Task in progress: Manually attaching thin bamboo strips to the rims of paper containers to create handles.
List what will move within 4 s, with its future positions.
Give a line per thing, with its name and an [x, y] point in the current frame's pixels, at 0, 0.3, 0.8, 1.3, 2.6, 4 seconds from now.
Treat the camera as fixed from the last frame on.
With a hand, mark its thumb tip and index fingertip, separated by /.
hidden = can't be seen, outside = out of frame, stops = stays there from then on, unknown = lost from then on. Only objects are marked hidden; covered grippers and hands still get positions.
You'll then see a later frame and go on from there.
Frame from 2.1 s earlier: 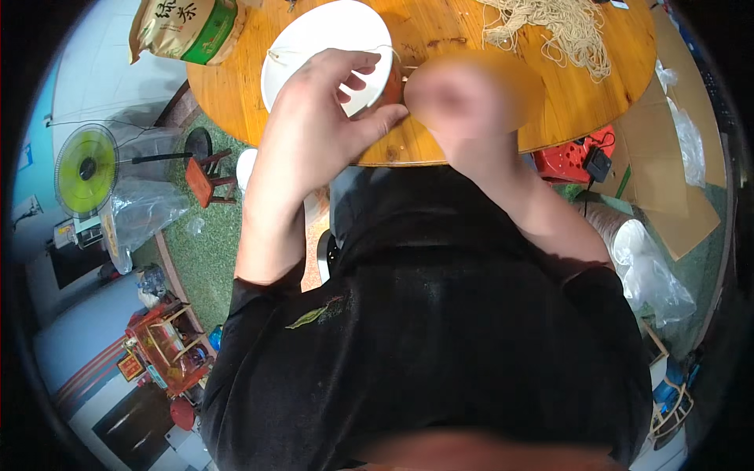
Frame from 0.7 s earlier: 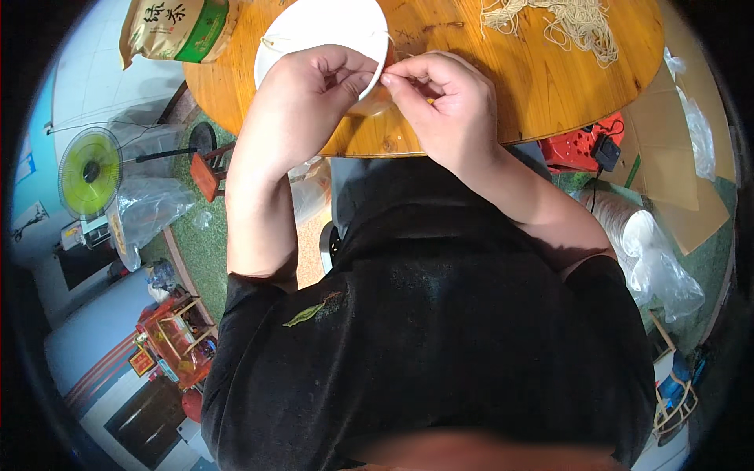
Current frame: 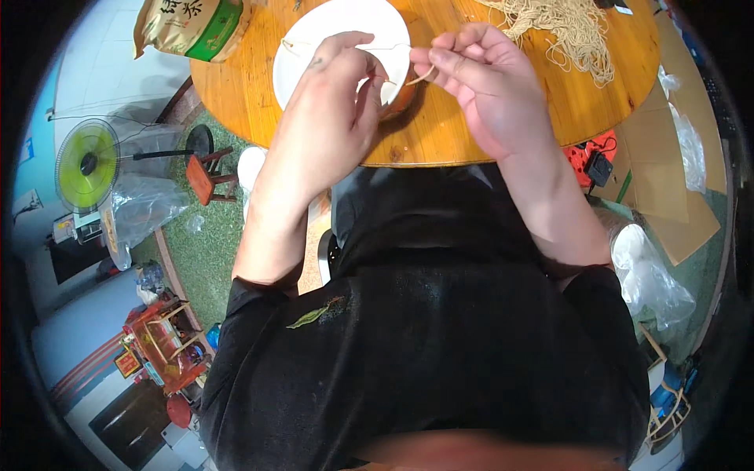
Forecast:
orange paper bucket with white interior: [344, 57] [351, 58] [355, 61] [355, 63] [358, 57] [363, 63]
thin beige handle string: [408, 49] [414, 76] [402, 86] [402, 75] [413, 87] [411, 79]
left hand: [377, 77]/[372, 75] [391, 89]/[389, 87] [380, 78]/[378, 73] [394, 89]/[390, 62] [410, 102]/[404, 87] [407, 103]/[396, 95]
right hand: [455, 48]/[467, 42] [436, 69]/[437, 60] [413, 84]/[412, 65] [410, 82]/[429, 70] [433, 83]/[438, 69] [435, 71]/[438, 61]

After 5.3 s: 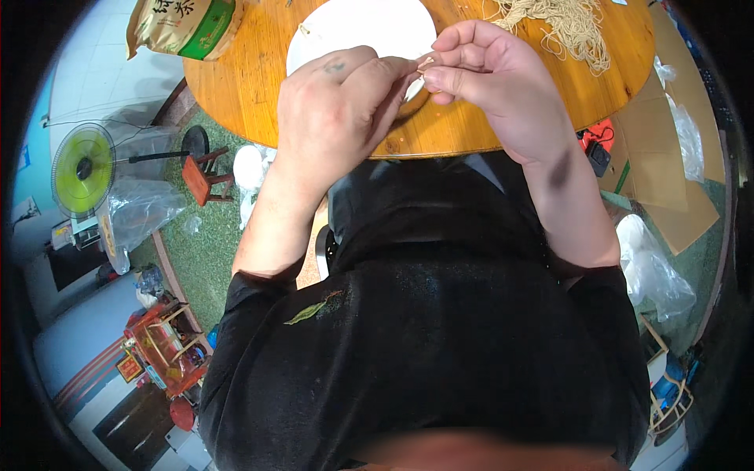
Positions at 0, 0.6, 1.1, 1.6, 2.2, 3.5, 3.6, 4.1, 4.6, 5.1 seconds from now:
orange paper bucket with white interior: [362, 49] [364, 55] [364, 53] [365, 55] [366, 57] [387, 88] [390, 81] stops
thin beige handle string: [424, 66] [418, 64] [420, 75] [410, 72] [408, 85] [464, 101] [481, 75] [475, 95] [476, 92] [472, 118]
left hand: [410, 84]/[406, 72] [403, 68]/[403, 72] [413, 85]/[405, 84] [388, 52]/[377, 58] [379, 48]/[361, 52] [466, 45]/[490, 31] [456, 78]/[492, 47] [465, 103]/[474, 82] [467, 76]/[478, 64] [472, 95]/[477, 92]
right hand: [433, 68]/[431, 50] [449, 67]/[452, 64] [424, 84]/[425, 86] [437, 93]/[434, 93] [444, 108]/[448, 107] [458, 99]/[459, 110] [475, 100]/[467, 107] [489, 108]/[479, 97] [482, 102]/[483, 95] [474, 105]/[476, 97]

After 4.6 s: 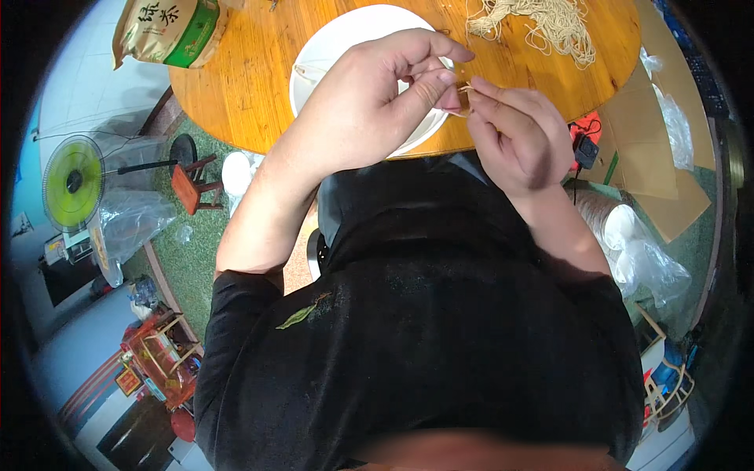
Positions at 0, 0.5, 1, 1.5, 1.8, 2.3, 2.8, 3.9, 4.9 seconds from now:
orange paper bucket with white interior: [372, 80] [377, 83] [379, 82] [386, 86] [428, 80] [461, 16] outside outside outside
thin beige handle string: [462, 92] [458, 117] [457, 111] [469, 104] [463, 73] outside hidden hidden hidden
left hand: [453, 76]/[464, 63] [458, 95]/[463, 91] [437, 77]/[433, 72] [430, 179]/[443, 116] [404, 124]/[401, 98] [367, 62]/[350, 51] [398, 96]/[381, 67] [399, 91]/[384, 72] [360, 107]/[336, 90]
right hand: [469, 101]/[469, 94] [461, 104]/[462, 97] [476, 121]/[486, 122] [471, 109]/[478, 88] [479, 143]/[513, 57] [492, 73]/[539, 2] unknown

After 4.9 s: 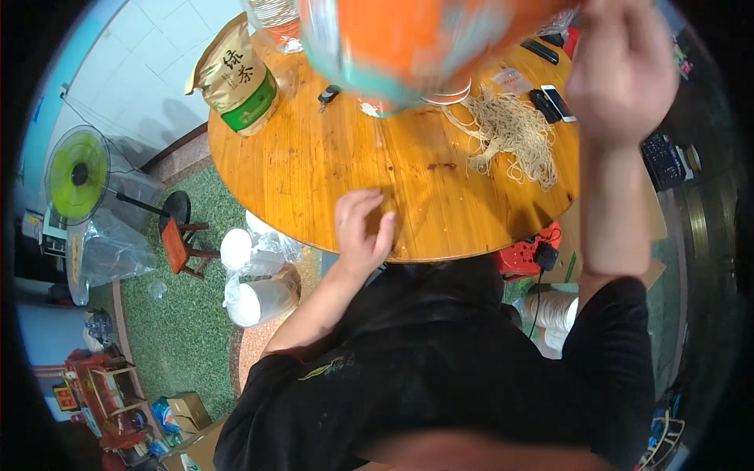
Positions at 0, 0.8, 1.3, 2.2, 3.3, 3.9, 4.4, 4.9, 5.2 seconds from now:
orange paper bucket with white interior: [424, 38] [391, 164] [389, 157] [387, 164] [387, 164] [387, 164] [378, 174] [386, 175] [387, 176]
thin beige handle string: hidden hidden hidden [447, 226] [446, 242] [419, 237] [417, 210] stops
left hand: [395, 214]/[383, 197] [396, 216]/[400, 201] [395, 208]/[398, 192] [433, 229]/[436, 222] [416, 257]/[406, 252] [397, 237]/[388, 213] [396, 214]/[396, 193] [406, 215]/[407, 195] [408, 215]/[412, 197]
right hand: [554, 62]/[544, 43] [510, 149]/[513, 142] [480, 152]/[480, 152] [460, 226]/[466, 221] [440, 252]/[434, 217] [425, 241]/[428, 238] [419, 217]/[423, 217] [418, 212]/[423, 213] [418, 211]/[422, 213]

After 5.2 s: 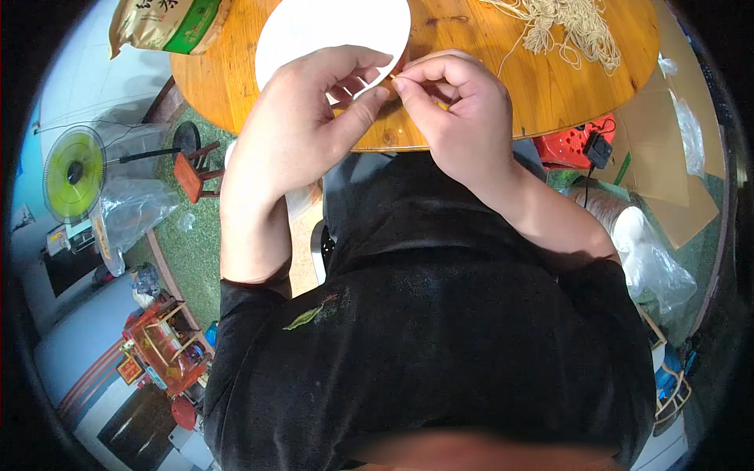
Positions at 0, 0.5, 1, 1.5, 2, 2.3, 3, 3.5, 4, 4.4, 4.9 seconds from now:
orange paper bucket with white interior: [335, 45] [326, 60] [322, 66] [324, 66] [336, 71] [344, 74] [337, 67] [334, 69] [341, 63] stops
thin beige handle string: [396, 78] [391, 74] [394, 83] [398, 90] [414, 96] [429, 100] [409, 82] [413, 87] [430, 73] [437, 46] [429, 55]
left hand: [379, 93]/[382, 65] [374, 81]/[383, 72] [366, 69]/[364, 64] [367, 70]/[368, 70] [374, 82]/[380, 83] [383, 96]/[391, 86] [383, 96]/[392, 74] [393, 88]/[391, 65] [411, 72]/[414, 48] [424, 72]/[432, 36] [404, 60]/[402, 33]
right hand: [399, 84]/[407, 86] [398, 82]/[403, 81] [400, 95]/[403, 89] [403, 97]/[402, 96] [430, 99]/[439, 91] [454, 88]/[460, 81] [421, 74]/[422, 66] [404, 73]/[418, 60] [432, 64]/[439, 51] [438, 51]/[441, 39] [433, 82]/[443, 77]

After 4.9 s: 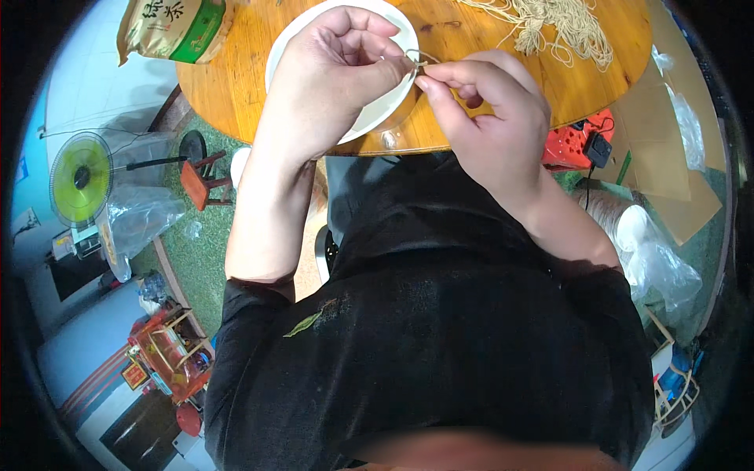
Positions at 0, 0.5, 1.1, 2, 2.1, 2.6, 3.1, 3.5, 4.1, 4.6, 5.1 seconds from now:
orange paper bucket with white interior: [344, 71] [341, 70] [343, 65] [342, 63] [342, 63] [343, 66] [337, 98] [346, 100] [346, 103] [347, 101] [358, 126]
thin beige handle string: [422, 59] [412, 53] [417, 66] [415, 69] [414, 69] [420, 72] [410, 75] [409, 67] [424, 64] [421, 44] [435, 58]
left hand: [398, 65]/[395, 39] [397, 58]/[389, 42] [403, 77]/[400, 61] [404, 74]/[399, 69] [401, 75]/[398, 70] [375, 100]/[377, 90] [381, 118]/[385, 103] [416, 83]/[405, 77] [410, 79]/[404, 79] [392, 60]/[402, 54] [407, 72]/[419, 67]
right hand: [427, 84]/[435, 79] [420, 69]/[425, 66] [436, 63]/[418, 67] [427, 71]/[429, 59] [427, 68]/[428, 63] [430, 71]/[437, 63] [420, 58]/[431, 55] [424, 60]/[423, 59] [423, 115]/[422, 106] [425, 85]/[416, 81] [447, 95]/[439, 86]

